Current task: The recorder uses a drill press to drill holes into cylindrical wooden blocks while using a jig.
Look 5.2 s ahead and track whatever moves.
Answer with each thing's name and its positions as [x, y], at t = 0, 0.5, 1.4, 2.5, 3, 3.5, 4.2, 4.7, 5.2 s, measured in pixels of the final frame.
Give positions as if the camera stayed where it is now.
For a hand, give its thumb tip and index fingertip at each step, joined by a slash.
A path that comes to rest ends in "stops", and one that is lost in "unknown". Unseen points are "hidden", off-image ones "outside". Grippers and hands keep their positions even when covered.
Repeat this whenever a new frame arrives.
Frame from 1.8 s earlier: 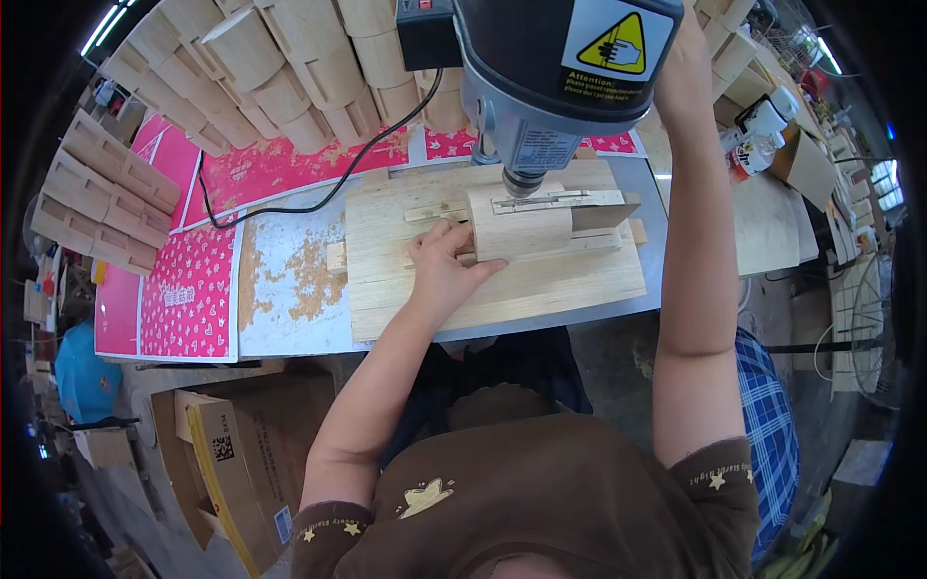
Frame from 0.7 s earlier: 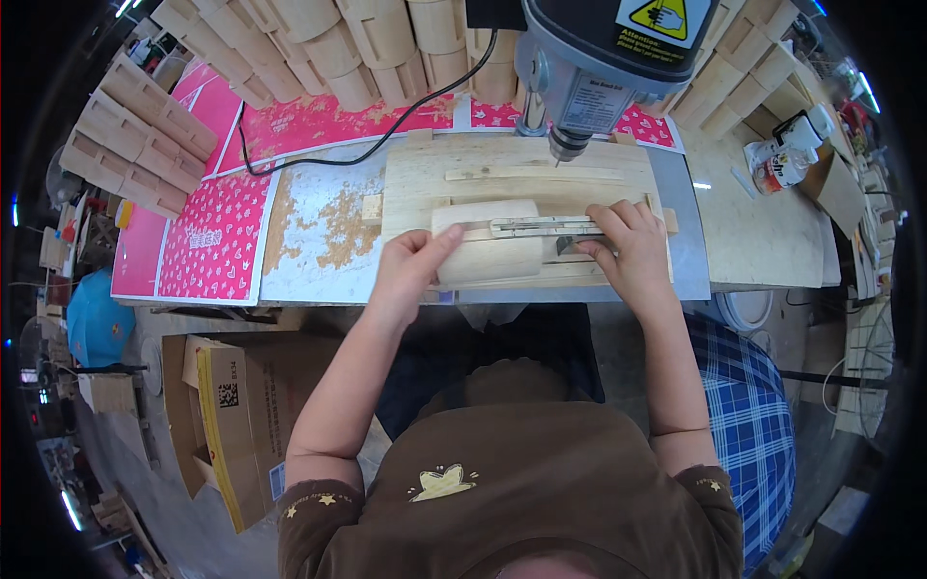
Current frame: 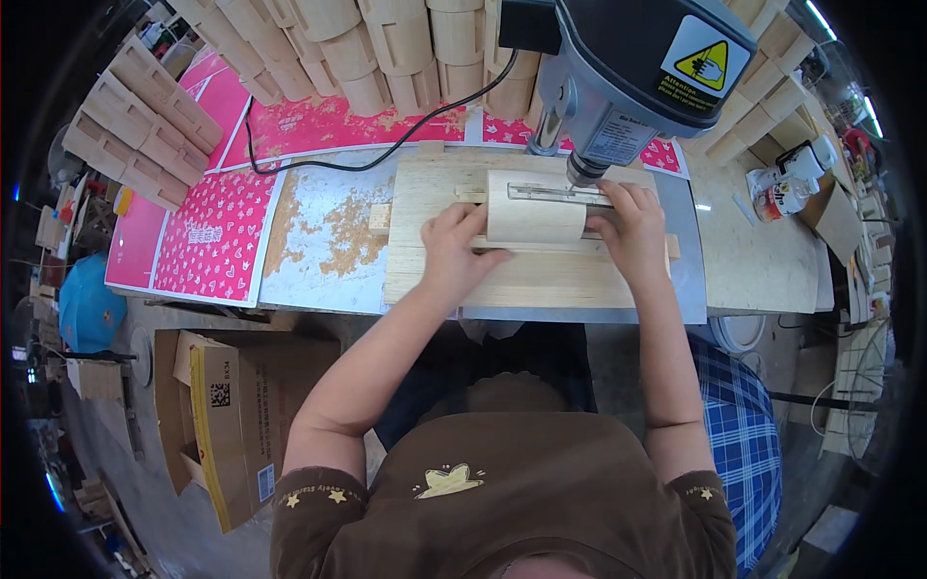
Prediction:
cylindrical wooden block: [536, 208] [533, 212] [530, 213] [562, 214] [565, 213] [286, 219] [236, 223] [209, 145] [214, 140]
wooden jig with metal guide: [597, 219] [607, 224] [605, 224] [633, 225] [634, 224] [624, 317] [641, 284] [656, 298] [617, 272]
drill press lever with red knob: hidden hidden [711, 152] [718, 135] hidden hidden hidden hidden hidden
left hand: [508, 261]/[497, 206] [499, 258]/[491, 220] [500, 261]/[494, 221] [530, 258]/[523, 223] [540, 257]/[528, 222] [280, 228]/[261, 212] [255, 234]/[226, 235] [223, 148]/[199, 158] [249, 150]/[212, 166]
right hand: [594, 222]/[601, 186] [743, 35]/[720, 27] [747, 152]/[730, 151] [743, 122]/[734, 123] [638, 231]/[645, 208] [670, 293]/[669, 278] [681, 263]/[671, 256] [685, 270]/[674, 266] [628, 212]/[628, 215]

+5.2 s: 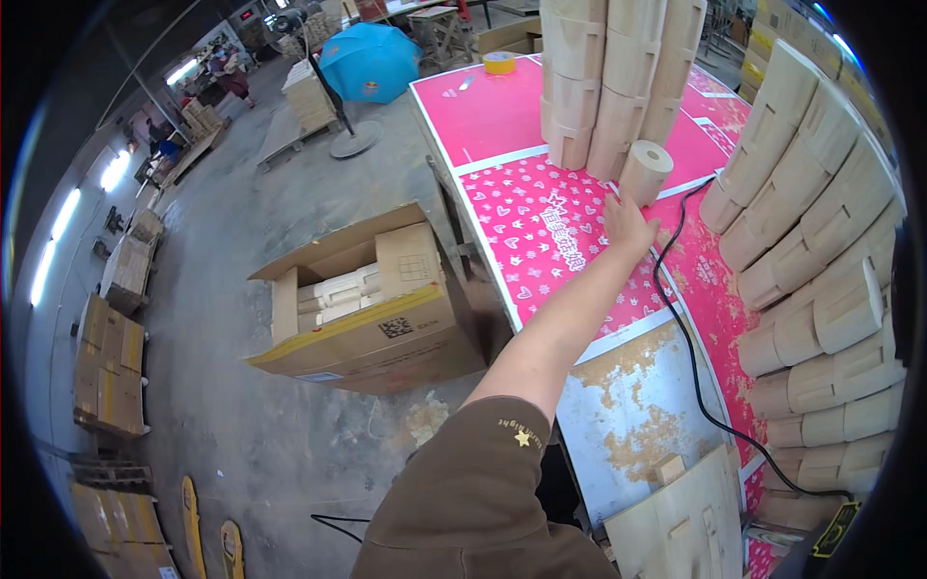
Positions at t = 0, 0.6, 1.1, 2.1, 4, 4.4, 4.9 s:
cylindrical wooden block: [849, 307] [849, 307] [849, 307] [686, 575] [698, 556] [697, 548] [697, 556]
wooden jig with metal guide: outside [670, 561] outside outside outside outside outside
left hand: [656, 225]/[619, 184] [772, 209]/[751, 144] [826, 262]/[816, 182] [646, 555]/[715, 546] [654, 545]/[684, 533] [653, 538]/[669, 525] [659, 547]/[677, 537]

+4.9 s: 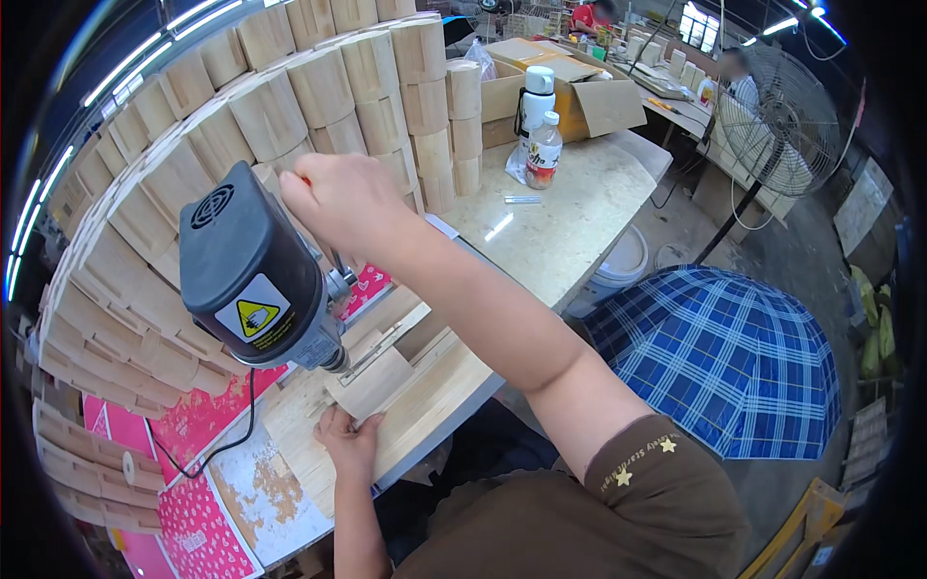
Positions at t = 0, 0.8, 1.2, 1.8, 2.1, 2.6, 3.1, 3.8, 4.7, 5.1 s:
cylindrical wooden block: [369, 381] [363, 383] [363, 382] [325, 441] [331, 451] [343, 454] [314, 459] [341, 416] [373, 374] [362, 385]
wooden jig with metal guide: [420, 334] [445, 328] [403, 345] [399, 368] [409, 386] [408, 390] [394, 394] [394, 385] [412, 344] [415, 345]
drill press lever with red knob: [322, 236] [378, 308] [317, 228] [326, 227] [326, 227] [326, 227] [326, 227] [326, 227] hidden hidden
left hand: [377, 422]/[360, 411] [378, 419]/[361, 408] [374, 417]/[358, 401] [328, 469]/[310, 455] [306, 461]/[318, 473] [313, 465]/[322, 472] [281, 460]/[280, 456] [318, 441]/[312, 424] [378, 420]/[353, 407] [366, 432]/[346, 415]
right hand: [296, 184]/[312, 198] [390, 346]/[387, 335] [279, 191]/[298, 185] [420, 376]/[409, 334] [424, 380]/[411, 346] [428, 369]/[418, 345] [392, 383]/[395, 357] [394, 395]/[391, 364] [411, 343]/[392, 323] [381, 225]/[371, 179]

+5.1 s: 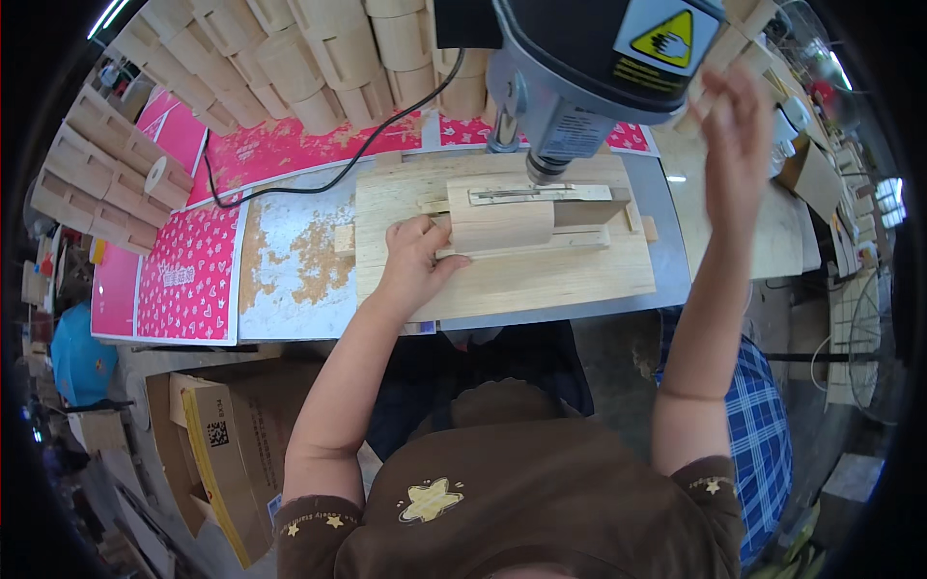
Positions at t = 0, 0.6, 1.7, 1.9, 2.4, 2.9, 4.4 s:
cylindrical wooden block: [501, 214] [496, 215] [533, 213] [534, 212] [532, 212] [413, 259] [511, 201]
wooden jig with metal guide: [579, 216] [578, 214] [607, 216] [599, 215] [609, 214] [555, 237] [589, 208]
drill press lever with red knob: hidden [660, 148] [646, 161] [635, 159] hidden hidden hidden
left hand: [462, 261]/[458, 231] [459, 263]/[455, 235] [493, 261]/[489, 223] [492, 260]/[489, 222] [512, 255]/[496, 223] [397, 288]/[386, 271] [485, 260]/[471, 217]
right hand: [704, 99]/[711, 58] [667, 185]/[665, 177] [645, 203]/[633, 185] [626, 198]/[618, 186] [670, 32]/[659, 38] [586, 232]/[599, 208] [668, 117]/[680, 84]

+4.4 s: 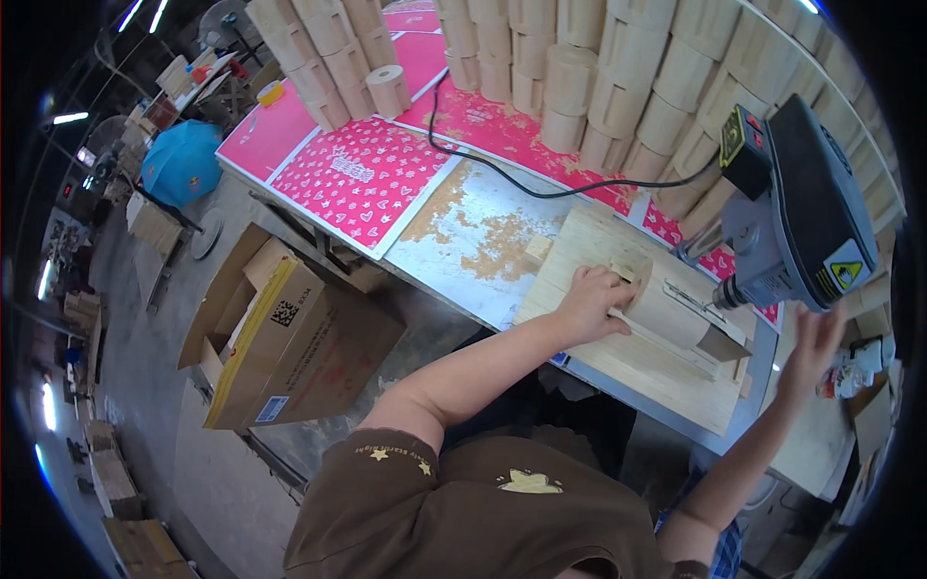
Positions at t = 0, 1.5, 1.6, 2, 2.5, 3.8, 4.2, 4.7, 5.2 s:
cylindrical wooden block: [671, 303] [694, 325] [698, 334] [701, 310] [701, 320] [547, 271] [404, 162] [368, 61] [387, 55]
wooden jig with metal guide: [720, 343] [738, 358] [740, 361] [719, 366] [733, 361] [671, 375] [674, 393] [666, 395] [666, 405]
left hand: [623, 335]/[636, 295] [642, 345]/[653, 311] [646, 347]/[659, 316] [667, 341]/[673, 309] [660, 342]/[669, 312] [529, 257]/[519, 256] [401, 171]/[379, 149] [375, 61]/[353, 50] [405, 48]/[380, 27]
right hand: [808, 306]/[827, 284] [873, 268]/[866, 258] [875, 304]/[867, 286] [780, 342]/[776, 321] unknown

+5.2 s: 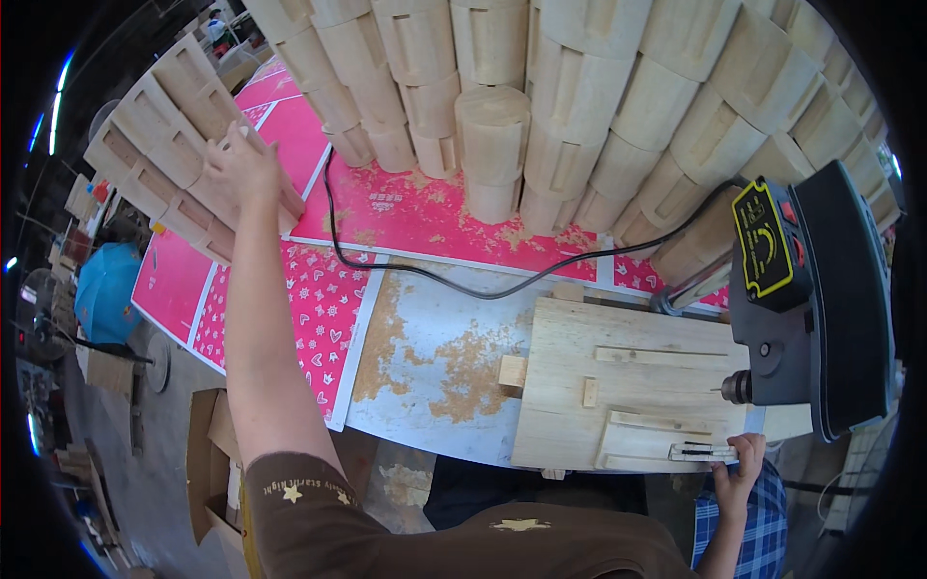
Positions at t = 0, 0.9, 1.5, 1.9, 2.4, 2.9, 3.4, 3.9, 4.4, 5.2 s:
cylindrical wooden block: [492, 135] [546, 297] [580, 453] [616, 476] [637, 467] [694, 431] [670, 381] [678, 351] [671, 360] [659, 394]
wooden jig with metal guide: [678, 449] [683, 449] [672, 435] [671, 439] [678, 442] [716, 410] [709, 380] [724, 354] [723, 381] [678, 367]
drill press lever with red knob: hidden [850, 332] [850, 332] hidden hidden hidden hidden hidden hidden [801, 393]
left hand: [273, 142]/[236, 125] [400, 113]/[388, 108] [496, 372]/[509, 331] [606, 435]/[603, 394] [644, 402]/[640, 388] [639, 408]/[636, 383] [623, 409]/[622, 371] [646, 369]/[645, 333] [634, 382]/[630, 353] [605, 401]/[607, 382]
right hand: [716, 466]/[732, 445] [680, 452]/[706, 442] [685, 440]/[706, 422] [695, 437]/[713, 419] [694, 441]/[711, 423] [714, 409]/[732, 391] [708, 372]/[722, 348] [726, 327]/[741, 300] [849, 280]/[850, 248] [798, 409]/[805, 403]

